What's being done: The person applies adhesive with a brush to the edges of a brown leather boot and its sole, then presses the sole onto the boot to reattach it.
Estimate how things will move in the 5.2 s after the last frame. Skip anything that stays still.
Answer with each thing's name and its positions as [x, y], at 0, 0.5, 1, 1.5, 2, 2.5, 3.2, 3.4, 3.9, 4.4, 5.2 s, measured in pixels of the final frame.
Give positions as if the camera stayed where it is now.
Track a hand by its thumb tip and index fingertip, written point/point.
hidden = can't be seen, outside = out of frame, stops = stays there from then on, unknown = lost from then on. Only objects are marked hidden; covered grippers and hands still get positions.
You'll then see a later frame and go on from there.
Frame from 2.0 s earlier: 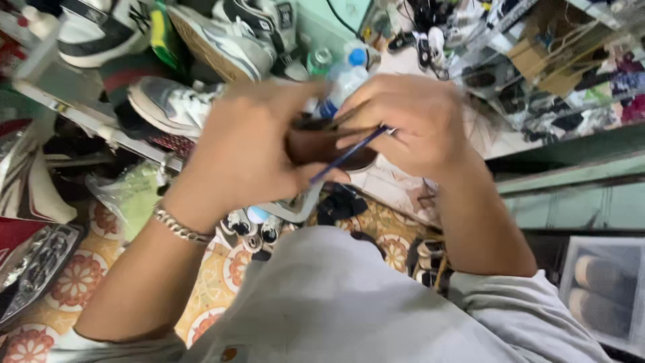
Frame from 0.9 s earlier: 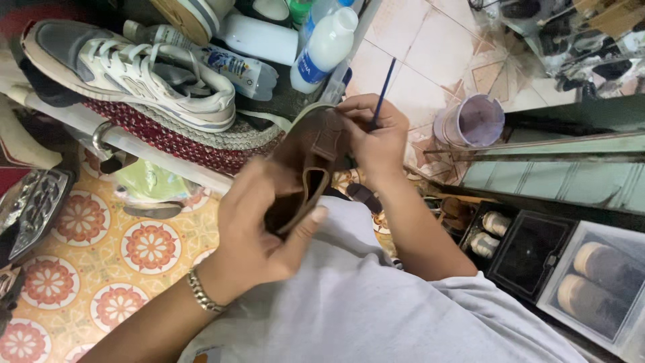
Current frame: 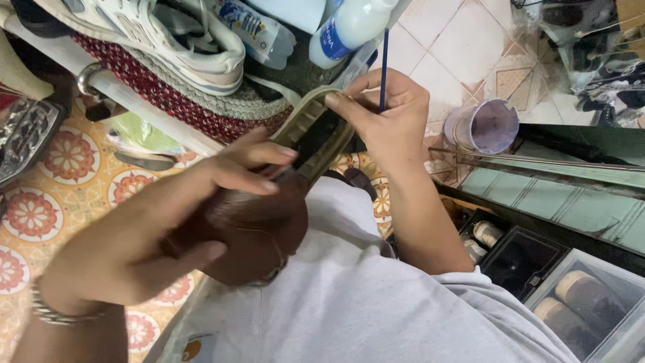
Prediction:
brown leather boot with loose beige sole: [280, 197] [280, 190] [283, 185] [284, 180] [281, 184] [282, 185] [282, 184] [277, 181] stops
blue-handled paintbrush: [383, 101] [380, 104] [379, 109] [569, 59] outside outside outside [507, 49] [419, 181] [422, 185] [429, 190]
left hand: [225, 239]/[268, 193] [278, 214]/[250, 173] [245, 201]/[252, 185] [248, 185]/[235, 174] [244, 193]/[230, 169] [244, 194]/[231, 168] [245, 192]/[232, 167] [242, 188]/[231, 164] [244, 188]/[231, 163] [248, 185]/[234, 163] [251, 182]/[237, 160]
right hand: [330, 96]/[348, 96] [332, 101]/[351, 102] [337, 105]/[355, 101] outside/[617, 17] outside outside outside [601, 41]/[571, 60] [396, 170]/[411, 170] [425, 186]/[438, 188] [428, 187]/[436, 196]

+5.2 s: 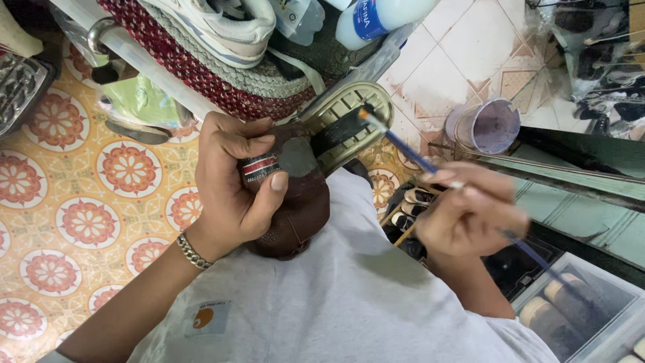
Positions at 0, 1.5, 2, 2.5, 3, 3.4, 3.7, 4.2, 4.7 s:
blue-handled paintbrush: [466, 194] [449, 187] [442, 174] [468, 179] [496, 165] [642, 13] outside outside [537, 80]
left hand: [278, 171]/[263, 146] [288, 167]/[271, 144] [289, 170]/[272, 145] [289, 168]/[272, 143] [292, 165]/[274, 140] [286, 168]/[271, 143] stops
right hand: [465, 190]/[473, 200] [446, 170]/[451, 188] [429, 166]/[444, 172] [446, 155]/[460, 162] [522, 163]/[529, 178] outside outside outside [626, 71]/[618, 89]

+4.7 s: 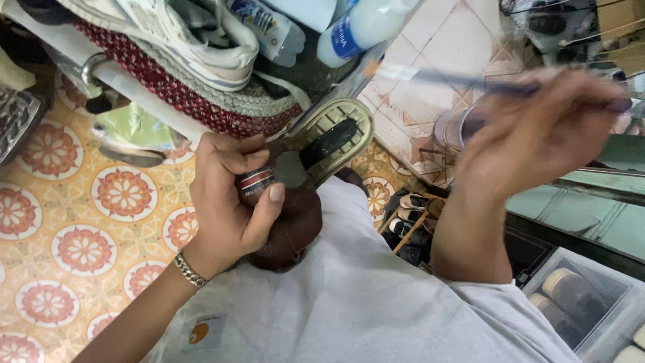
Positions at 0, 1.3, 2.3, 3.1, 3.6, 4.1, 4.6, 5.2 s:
blue-handled paintbrush: [499, 87] [415, 167] [431, 181] [431, 200] [431, 194] [416, 193] [409, 194] [581, 44]
left hand: [276, 182]/[259, 162] [275, 183]/[257, 161] [279, 182]/[260, 161] [286, 182]/[265, 162] [287, 177]/[264, 161] stops
right hand: [573, 75]/[569, 91] [399, 162]/[411, 161] [416, 156]/[433, 166] [421, 194]/[434, 199] [419, 179]/[426, 186] [402, 196]/[413, 197] [396, 185]/[397, 189] [568, 27]/[580, 22]

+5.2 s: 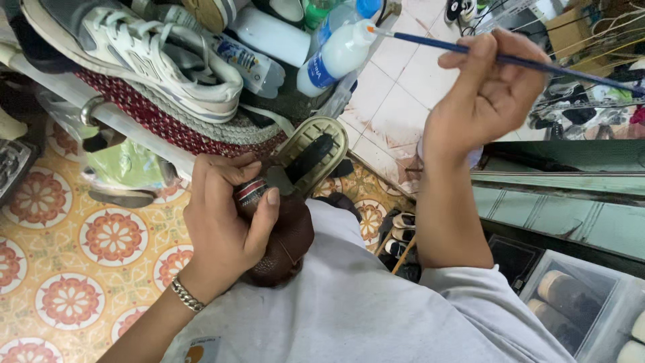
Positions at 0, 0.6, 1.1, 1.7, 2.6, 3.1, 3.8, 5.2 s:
blue-handled paintbrush: [504, 58] [506, 22] [507, 19] [500, 71] [393, 216] [390, 216] [380, 216] [502, 21]
left hand: [271, 189]/[252, 176] [273, 189]/[252, 179] [274, 191]/[253, 178] [275, 190]/[254, 176] [279, 190]/[256, 172] [278, 188]/[257, 173] [287, 188]/[262, 171] [287, 187]/[260, 174]
right hand: [491, 46]/[499, 42] [473, 12]/[478, 11] [482, 1]/[485, 12] [527, 69]/[535, 67] [384, 212]/[393, 223] [379, 211]/[388, 224] [365, 203]/[368, 212] [488, 14]/[496, 7]

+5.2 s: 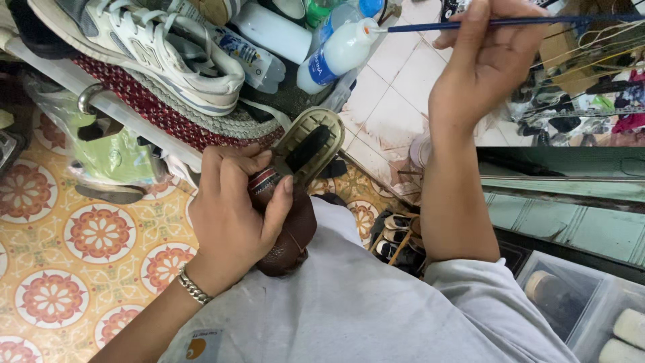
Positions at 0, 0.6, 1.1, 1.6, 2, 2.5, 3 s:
brown leather boot with loose beige sole: [289, 189] [291, 187] [283, 180] [271, 173] [263, 163] [257, 148] [243, 134]
blue-handled paintbrush: [499, 22] [472, 4] [472, 9] [473, 24] [481, 42] [509, 62] [496, 95]
left hand: [287, 178]/[260, 165] [295, 179]/[261, 160] [297, 179]/[262, 162] [297, 177]/[264, 166] [288, 171]/[260, 163] [285, 164]/[263, 150] [260, 140]/[258, 141]
right hand: [486, 15]/[493, 8] outside [499, 1]/outside [515, 10]/[496, 27] [521, 45]/[511, 48] [555, 75]/[551, 68] [519, 91]/[525, 80]

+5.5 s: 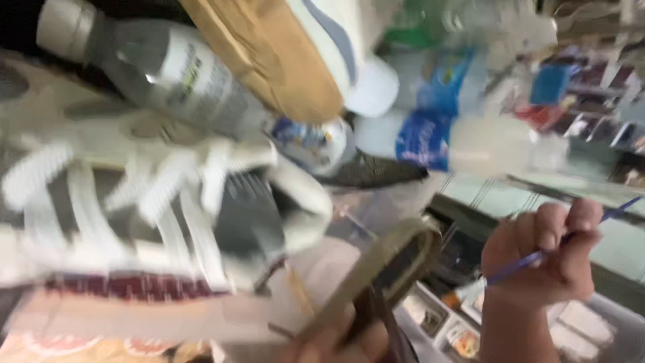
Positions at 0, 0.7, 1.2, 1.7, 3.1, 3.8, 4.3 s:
brown leather boot with loose beige sole: [371, 302] outside outside outside outside outside outside
blue-handled paintbrush: [559, 242] outside outside outside outside [618, 167] hidden
left hand: [394, 349]/[383, 340] outside/[403, 342] outside/[411, 352] outside outside outside/[390, 311] outside/[389, 314]
right hand: [586, 234]/[570, 232] outside [471, 362]/outside outside [546, 342]/outside outside unknown

